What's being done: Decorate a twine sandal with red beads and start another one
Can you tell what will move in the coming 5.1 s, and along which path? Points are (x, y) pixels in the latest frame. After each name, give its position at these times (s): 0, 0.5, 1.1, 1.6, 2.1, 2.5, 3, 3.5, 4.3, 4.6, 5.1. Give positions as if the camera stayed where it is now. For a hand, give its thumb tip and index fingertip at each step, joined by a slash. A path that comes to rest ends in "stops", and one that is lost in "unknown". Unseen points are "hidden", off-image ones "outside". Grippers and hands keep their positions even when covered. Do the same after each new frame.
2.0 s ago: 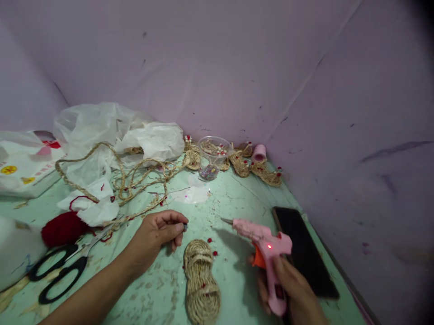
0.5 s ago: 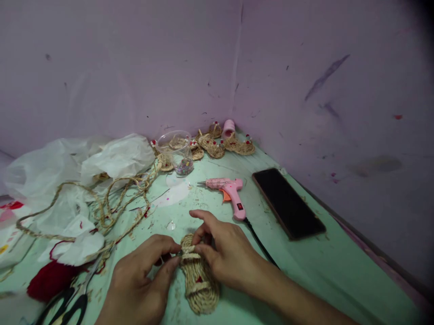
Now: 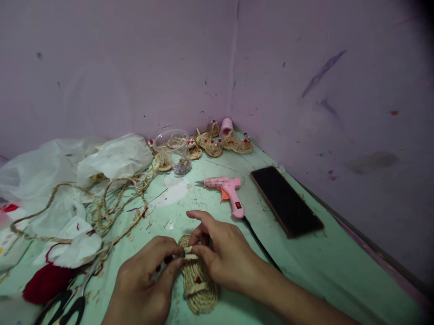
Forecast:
woven twine sandal: (199, 276) (198, 276) (184, 280) (177, 287) (176, 287) (176, 285) (159, 276) (149, 255) stops
round grey bead: (183, 255) (186, 254) (180, 250) (170, 249) (161, 248) (154, 248) stops
small white bead: hidden hidden hidden hidden hidden hidden (205, 239) (202, 242) (187, 266) stops
left hand: (180, 257)/(184, 256) (181, 258)/(182, 248) (181, 262)/(190, 254) (181, 251)/(187, 254) (180, 251)/(184, 255) (175, 250)/(176, 258) (158, 246)/(156, 252) (145, 233)/(148, 232) (183, 270)/(186, 281) (182, 273)/(192, 276) (190, 266)/(188, 273)
right hand: (199, 248)/(185, 215) (201, 247)/(185, 218) (200, 243)/(193, 242) (193, 249)/(185, 249) (197, 239)/(190, 237) (207, 225)/(203, 228) (215, 235)/(207, 236) (214, 237)/(208, 239) (185, 267)/(188, 264) (184, 269)/(184, 265) (191, 264)/(185, 268)

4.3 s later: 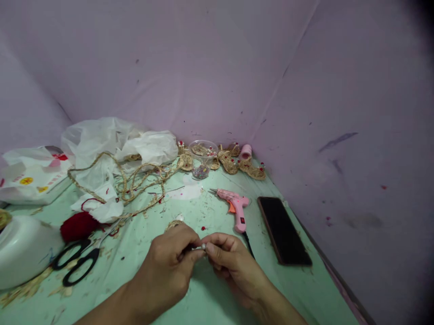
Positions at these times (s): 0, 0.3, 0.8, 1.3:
left hand: (199, 249)/(199, 258) (198, 251)/(204, 256) (207, 246)/(201, 253) (207, 244)/(198, 259)

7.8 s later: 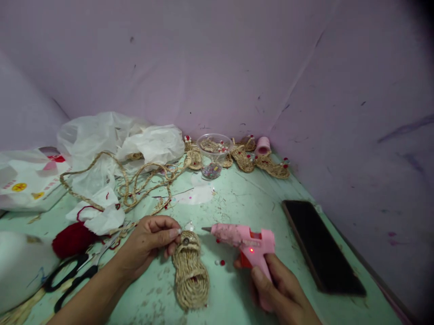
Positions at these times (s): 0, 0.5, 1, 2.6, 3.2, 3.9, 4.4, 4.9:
pink hot glue gun: (251, 244) (242, 207) (246, 208) stops
woven twine sandal: (191, 271) (191, 271) (188, 265) (213, 249) (212, 249) (204, 257) (209, 275) (206, 276)
small white bead: (180, 231) (175, 231) (179, 234) (188, 252) (188, 254) hidden hidden hidden
left hand: (181, 232)/(180, 236) (180, 229)/(179, 234) (185, 231)/(180, 241) (184, 254)/(190, 261) (186, 257)/(185, 265) (182, 250)/(186, 255) (191, 245)/(196, 251) (191, 246)/(194, 254)
right hand: (251, 263)/(240, 263) (248, 228)/(249, 213) unknown

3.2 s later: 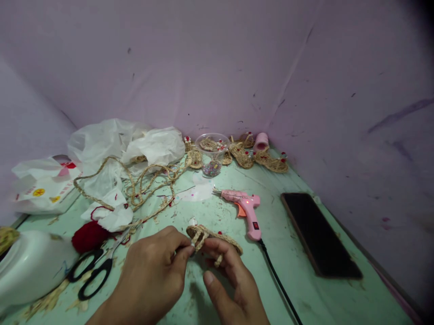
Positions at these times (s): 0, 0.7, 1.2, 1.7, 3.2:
woven twine sandal: (214, 240) (207, 247) (212, 263) (210, 265) (208, 269)
left hand: (190, 247)/(191, 255) (187, 242)/(191, 247) (195, 238)/(200, 243) (195, 238)/(198, 245) (203, 249)/(213, 254)
right hand: (203, 273)/(204, 244) (214, 262)/(213, 231) (222, 234)/(218, 231) (211, 230)/(207, 235) (212, 256)/(207, 264)

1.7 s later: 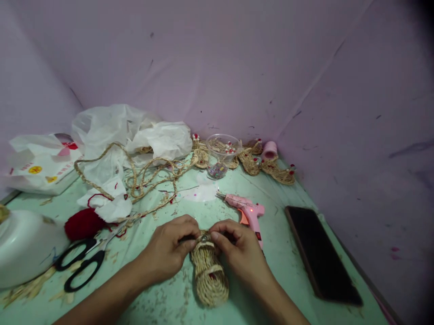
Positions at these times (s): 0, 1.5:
woven twine sandal: (209, 271) (215, 280)
left hand: (196, 240)/(198, 249) (210, 257)/(221, 263)
right hand: (213, 234)/(208, 239) (220, 266)/(214, 273)

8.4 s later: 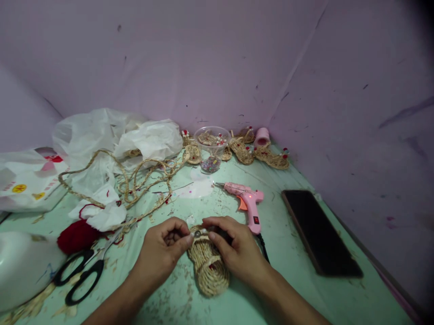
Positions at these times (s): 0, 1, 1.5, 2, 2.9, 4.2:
woven twine sandal: (208, 263) (206, 267) (207, 267) (207, 264) (178, 263) (181, 249)
left hand: (196, 237)/(189, 239) (197, 233)/(192, 237) (196, 230)/(193, 236) (203, 262)/(193, 259) (177, 266)/(164, 280) (170, 241)/(173, 250)
right hand: (212, 234)/(202, 223) (207, 231)/(200, 225) (210, 227)/(203, 222) (268, 203)/(263, 199) (231, 245)/(224, 241) outside/(6, 247)

